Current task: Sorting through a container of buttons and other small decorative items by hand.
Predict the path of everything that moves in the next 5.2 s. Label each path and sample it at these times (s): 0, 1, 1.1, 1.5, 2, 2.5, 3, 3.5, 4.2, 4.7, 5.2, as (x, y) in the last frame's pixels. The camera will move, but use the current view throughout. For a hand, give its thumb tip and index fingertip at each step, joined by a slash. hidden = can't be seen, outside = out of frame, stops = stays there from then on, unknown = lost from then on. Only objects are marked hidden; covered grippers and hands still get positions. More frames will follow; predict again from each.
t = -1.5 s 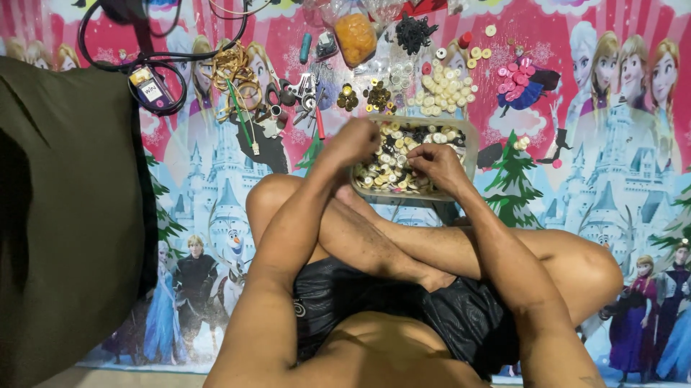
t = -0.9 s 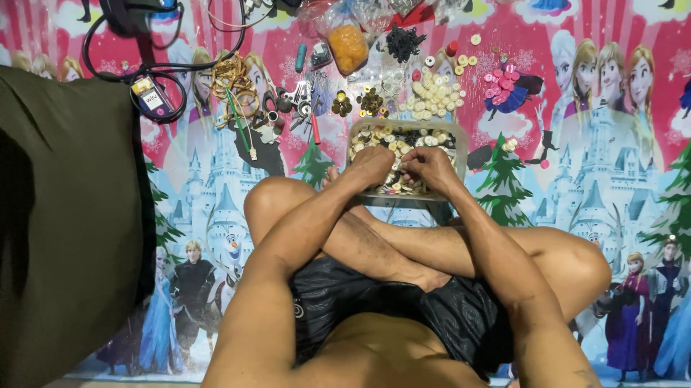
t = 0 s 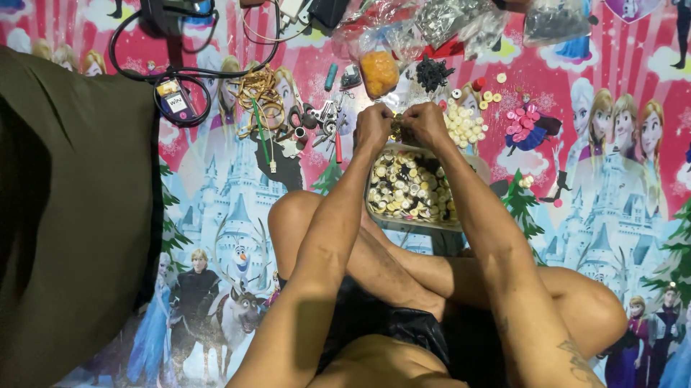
left hand: (392, 122)/(396, 119) (383, 107)/(387, 107) (387, 113)/(392, 114) (401, 143)/(401, 146) (397, 119)/(398, 119) (399, 117)/(400, 118) (389, 164)/(390, 164) (395, 180)/(390, 178) (387, 183)/(379, 178) (414, 165)/(411, 163) (409, 159)/(407, 155)
right hand: (399, 124)/(400, 122) (418, 120)/(413, 113) (422, 120)/(416, 113) (425, 141)/(424, 139) (401, 176)/(403, 172) (388, 201)/(392, 193) (397, 192)/(395, 186) (411, 175)/(412, 174) (419, 182)/(420, 175) (431, 170)/(429, 169) (431, 162)/(430, 159)

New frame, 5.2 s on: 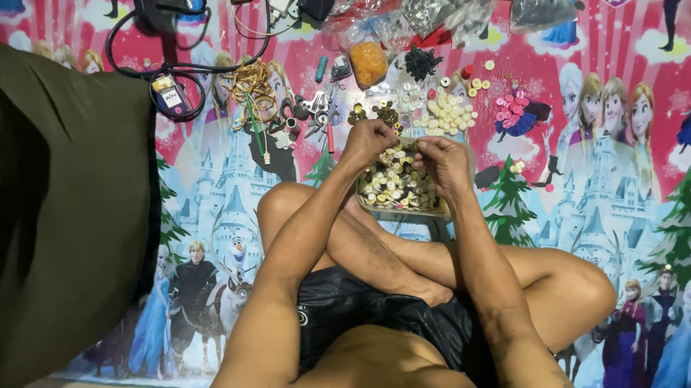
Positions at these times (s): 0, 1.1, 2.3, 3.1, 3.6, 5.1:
left hand: (399, 143)/(397, 138) (352, 75)/(356, 74) (408, 166)/(413, 167) (398, 172)/(398, 173) (400, 188)/(401, 187) (404, 136)/(405, 132)
right hand: (421, 143)/(420, 141) (374, 105)/(376, 104) (442, 172)/(438, 168) (441, 176)/(436, 173) (426, 195)/(421, 186) (423, 180)/(422, 177)

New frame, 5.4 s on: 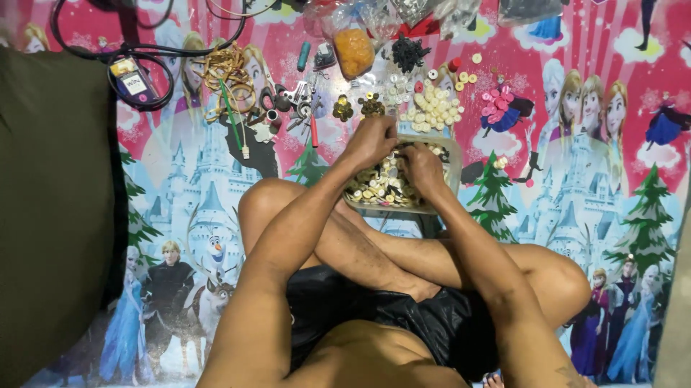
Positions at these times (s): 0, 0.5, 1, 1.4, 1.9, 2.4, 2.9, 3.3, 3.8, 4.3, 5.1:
left hand: (396, 144)/(393, 144) (387, 124)/(388, 120) (382, 108)/(382, 106) (376, 101)/(378, 101) (373, 101)/(376, 105) (377, 93)/(380, 92) (400, 165)/(401, 166) (378, 158)/(382, 159) (376, 152)/(380, 147) (380, 162)/(382, 163) (396, 157)/(403, 158)
right hand: (400, 162)/(403, 156) (399, 156)/(400, 152) (403, 156)/(406, 153) (390, 105)/(393, 102) (380, 105)/(380, 105) (434, 149)/(433, 146) (436, 172)/(433, 165) (425, 189)/(419, 175) (416, 189)/(412, 185) (411, 186)/(411, 162) (415, 167)/(409, 149)

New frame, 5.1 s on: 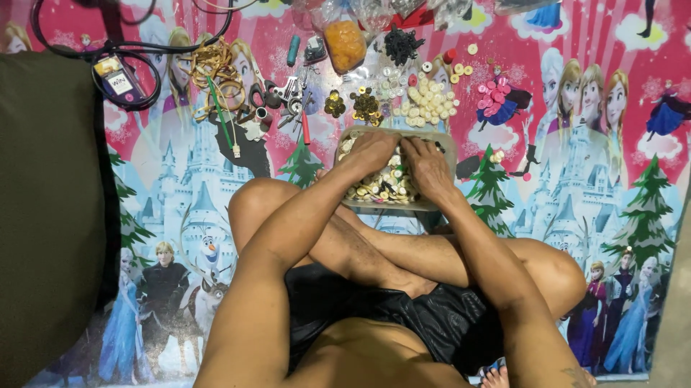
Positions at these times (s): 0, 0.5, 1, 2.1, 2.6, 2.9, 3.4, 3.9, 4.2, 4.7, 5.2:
left hand: (388, 151)/(395, 151) (389, 152)/(392, 156) (388, 156)/(391, 160) (390, 155)/(395, 155) (391, 151)/(395, 152) (388, 152)/(390, 154) (395, 156)/(396, 154) (410, 152)/(410, 155) (409, 154)/(412, 154) (377, 149)/(380, 149) (388, 148)/(387, 148)
right hand: (409, 161)/(402, 142) (415, 162)/(407, 142) (411, 161)/(414, 157) (415, 151)/(412, 148) (415, 151)/(412, 147) (417, 150)/(413, 147) (416, 148)/(413, 145) (413, 139)/(405, 146) (416, 141)/(408, 144) (420, 146)/(417, 140) (416, 148)/(413, 143)

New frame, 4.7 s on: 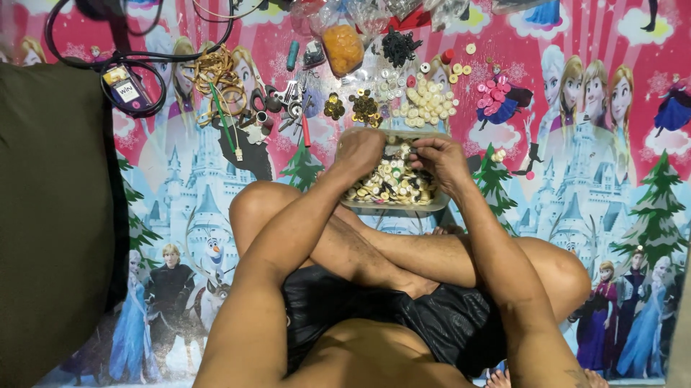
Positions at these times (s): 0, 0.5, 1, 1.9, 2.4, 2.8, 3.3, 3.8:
bunch of small black pieces: (412, 148) (413, 148) (413, 146) (412, 144) (414, 143) (413, 140) (414, 56) (408, 38)
left hand: (376, 153)/(379, 152) (387, 151)/(387, 151) (405, 159)/(403, 154) (409, 146)/(410, 144) (405, 141)/(414, 140) (406, 136)/(408, 134) (395, 45)/(396, 45) (383, 36)/(402, 28)
right hand: (419, 149)/(416, 143) (415, 151)/(412, 146) (417, 149)/(413, 145) (416, 143)/(414, 140) (419, 144)/(416, 137) (418, 144)/(417, 135) (409, 59)/(411, 52) (422, 37)/(411, 27)

